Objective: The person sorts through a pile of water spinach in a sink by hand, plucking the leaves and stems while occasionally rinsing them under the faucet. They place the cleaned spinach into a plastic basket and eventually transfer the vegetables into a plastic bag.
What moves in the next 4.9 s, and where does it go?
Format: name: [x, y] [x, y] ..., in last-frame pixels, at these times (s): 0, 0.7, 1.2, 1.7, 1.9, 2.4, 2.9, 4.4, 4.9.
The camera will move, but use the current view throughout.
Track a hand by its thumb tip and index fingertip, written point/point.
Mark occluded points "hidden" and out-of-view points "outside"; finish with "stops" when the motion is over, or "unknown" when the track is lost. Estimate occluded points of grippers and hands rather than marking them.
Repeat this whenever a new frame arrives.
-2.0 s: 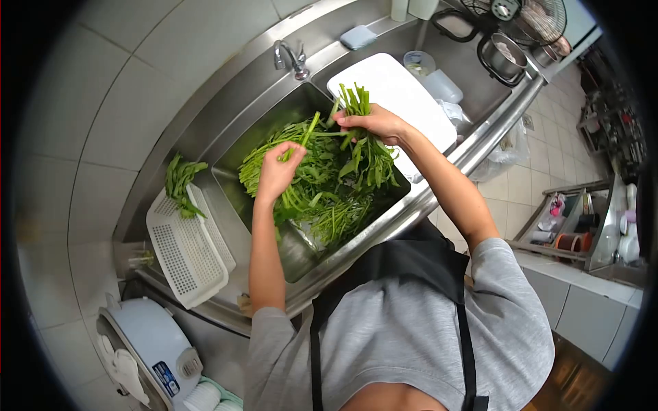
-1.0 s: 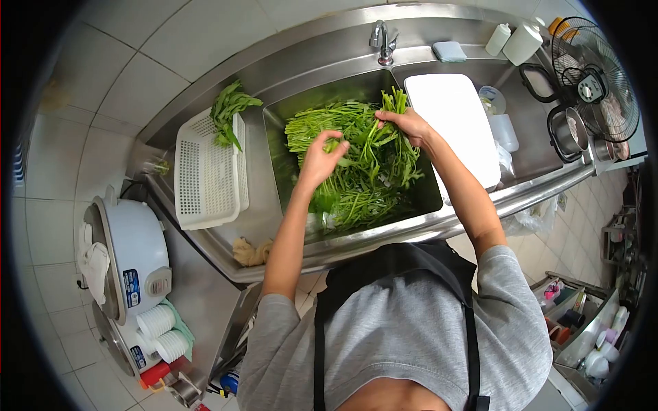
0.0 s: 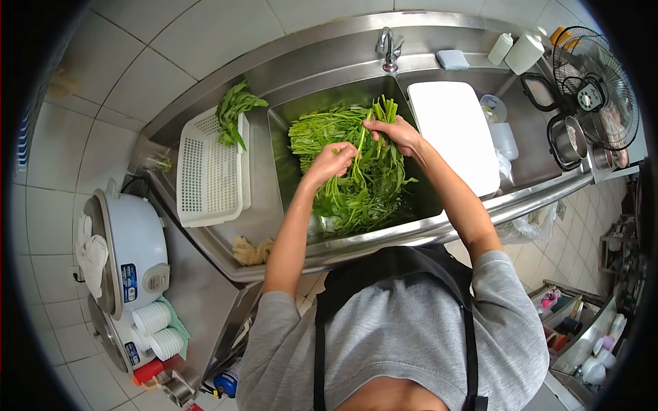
bunch of long water spinach stalks: [386, 139] [379, 160] [388, 161] [394, 161] [396, 156] [400, 146] [399, 144] [402, 154] [389, 160]
bunch of leafy water spinach tips: [335, 183] [330, 196] [344, 202] [340, 198] [340, 196] [323, 192] [318, 186] [304, 191] [342, 191]
left hand: [356, 150]/[358, 156] [320, 157]/[328, 162] [366, 171]/[361, 171] [364, 172]/[359, 174] [366, 169]/[366, 174] [347, 159]/[342, 168] [346, 155]/[348, 158] [337, 173]/[326, 173] [367, 164]/[363, 167]
right hand: [365, 123]/[370, 127] [363, 139]/[366, 145] [384, 125]/[369, 135] [382, 138]/[380, 147] [379, 136]/[386, 145] [383, 117]/[391, 132] [383, 112]/[390, 127] [387, 125]/[382, 132] [372, 136]/[368, 142]

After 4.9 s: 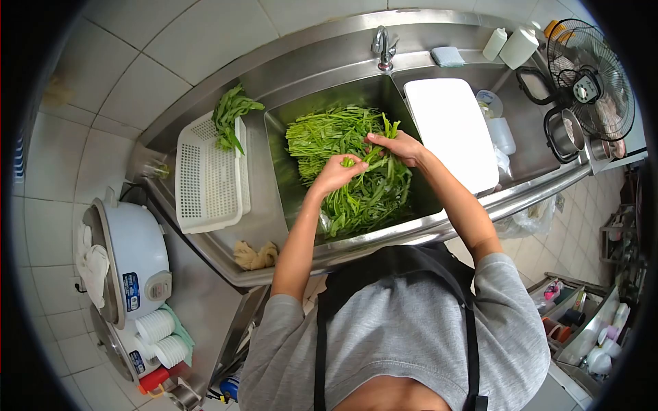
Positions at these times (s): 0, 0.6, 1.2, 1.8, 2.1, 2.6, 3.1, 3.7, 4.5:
bunch of long water spinach stalks: [389, 159] [387, 155] [390, 149] [412, 143] [391, 150] [384, 146] [379, 143] [373, 145] [382, 144]
bunch of leafy water spinach tips: [342, 192] [344, 194] [333, 192] [304, 214] [343, 204] [349, 189] [330, 177] [321, 184] [326, 184]
left hand: [366, 164]/[362, 167] [370, 164]/[369, 166] [351, 163]/[353, 167] [329, 193]/[325, 191] [363, 190]/[360, 187] [376, 167]/[371, 162] [361, 160]/[356, 155] [344, 152]/[349, 159] [314, 148]/[319, 160]
right hand: [370, 136]/[367, 142] [373, 119]/[364, 133] [374, 129]/[375, 131] [407, 100]/[403, 110] [383, 108]/[379, 119] [373, 113]/[371, 123] [367, 113]/[367, 128] [348, 121]/[359, 131] [362, 114]/[368, 128]

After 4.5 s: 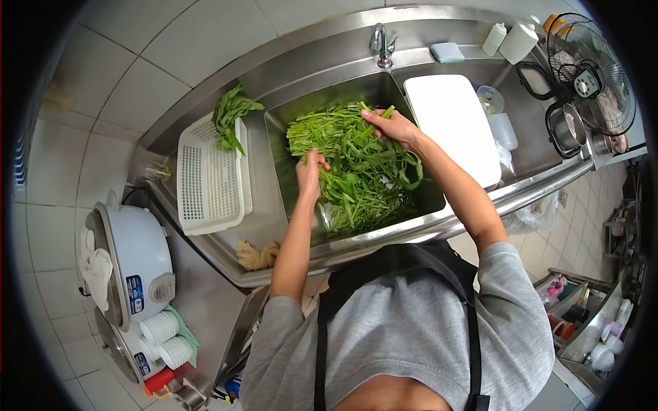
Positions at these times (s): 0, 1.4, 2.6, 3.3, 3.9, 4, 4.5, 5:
bunch of long water spinach stalks: [382, 142] [383, 145] [361, 157] hidden hidden hidden hidden hidden
bunch of leafy water spinach tips: [327, 183] [355, 188] [342, 199] [311, 212] [310, 213] [310, 212] [315, 209] [313, 207]
left hand: [315, 147]/[319, 159] [380, 160]/[379, 161] [339, 163]/[341, 169] [293, 181]/[298, 189] [312, 195]/[308, 197] [312, 196]/[309, 198] [318, 197]/[313, 198] [319, 194]/[314, 197]
right hand: [362, 112]/[368, 127] [378, 113]/[369, 121] [357, 141]/[358, 147] [374, 182]/[378, 176] [356, 205]/[355, 205] [352, 206]/[350, 204] [375, 229]/[365, 223] [359, 218]/[356, 213]

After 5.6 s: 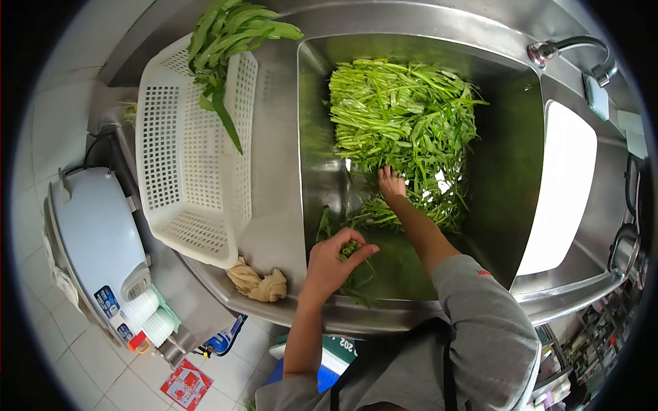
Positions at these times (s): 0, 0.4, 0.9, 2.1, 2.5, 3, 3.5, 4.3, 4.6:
bunch of leafy water spinach tips: [352, 265] [350, 268] [351, 274] [390, 226] [353, 260] [403, 321] [399, 309] [297, 211] [383, 275]
small bunch of water spinach stalks: hidden [393, 170] [434, 108] [557, 143] [571, 131] [576, 227] [554, 155] [570, 165] [528, 208]
left hand: [373, 249]/[360, 245] [370, 247]/[355, 245] [379, 245]/[364, 243] [514, 172]/[473, 169] [484, 150]/[428, 159] [531, 277]/[489, 270] [530, 280]/[501, 232] [263, 130]/[273, 126] [462, 241]/[450, 211]
right hand: [383, 179]/[383, 170] [387, 179]/[387, 169] [423, 97]/[437, 99] [551, 154]/[533, 116] [584, 87]/[569, 90] [599, 207]/[558, 176] [575, 91]/[557, 101] [580, 122]/[562, 125] [523, 183]/[500, 168]

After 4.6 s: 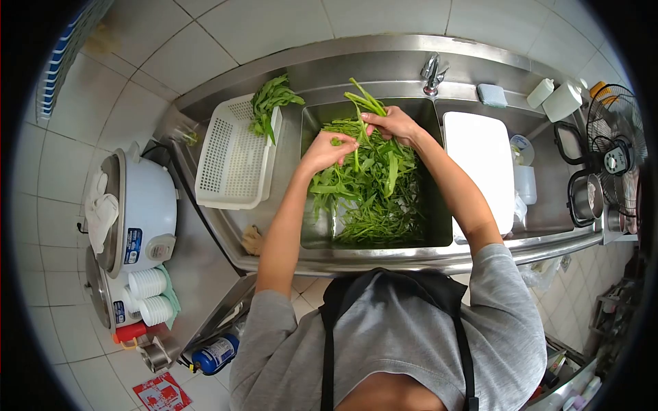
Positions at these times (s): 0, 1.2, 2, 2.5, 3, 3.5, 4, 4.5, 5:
bunch of leafy water spinach tips: [331, 175] [348, 184] [326, 190] [339, 181] [351, 181] [315, 184] [319, 189] [348, 186] [343, 188]
small bunch of water spinach stalks: [383, 132] [399, 143] [406, 139] [401, 135] [400, 135] [414, 133] [409, 159] [394, 150] [375, 146]
left hand: [356, 146]/[354, 145] [374, 162]/[374, 162] [350, 159]/[345, 161] [373, 157]/[367, 157] [365, 149]/[363, 155] [296, 148]/[306, 149] [310, 153]/[312, 159] [382, 164]/[378, 162] [370, 161]/[367, 167]
right hand: [363, 115]/[366, 122] [378, 127]/[382, 138] [392, 118]/[394, 125] [388, 115]/[391, 122] [387, 113]/[391, 121] [398, 119]/[403, 124] [399, 136]/[390, 148] [386, 124]/[375, 132] [372, 123]/[368, 133]

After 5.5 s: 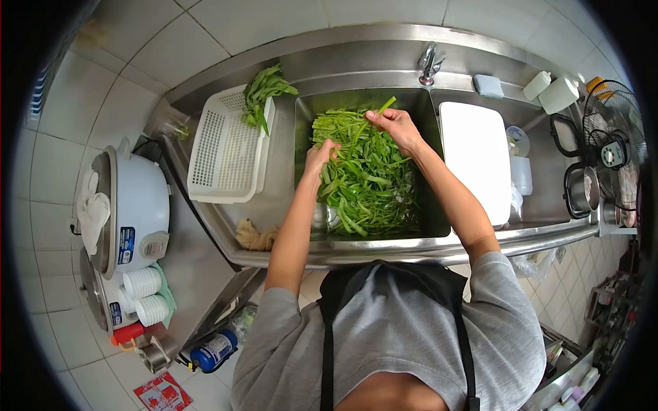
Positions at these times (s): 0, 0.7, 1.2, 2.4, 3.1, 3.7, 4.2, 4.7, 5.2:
bunch of leafy water spinach tips: [337, 179] [332, 174] [331, 172] [381, 143] [402, 122] [419, 109] [409, 120] [412, 119] [407, 124]
left hand: [331, 143]/[337, 152] [359, 145]/[356, 151] [330, 140]/[335, 148] [391, 120]/[388, 121] [414, 96]/[407, 101] [421, 84]/[420, 85] [419, 93]/[407, 93] [408, 95]/[403, 90] [406, 96]/[403, 107]
right hand: [368, 113]/[371, 123] [361, 123]/[371, 136] [371, 139]/[390, 155] [402, 123]/[403, 124] [448, 71]/[443, 60] [402, 105]/[424, 90] [406, 106]/[398, 98] [405, 102]/[398, 97] [398, 110]/[396, 111]

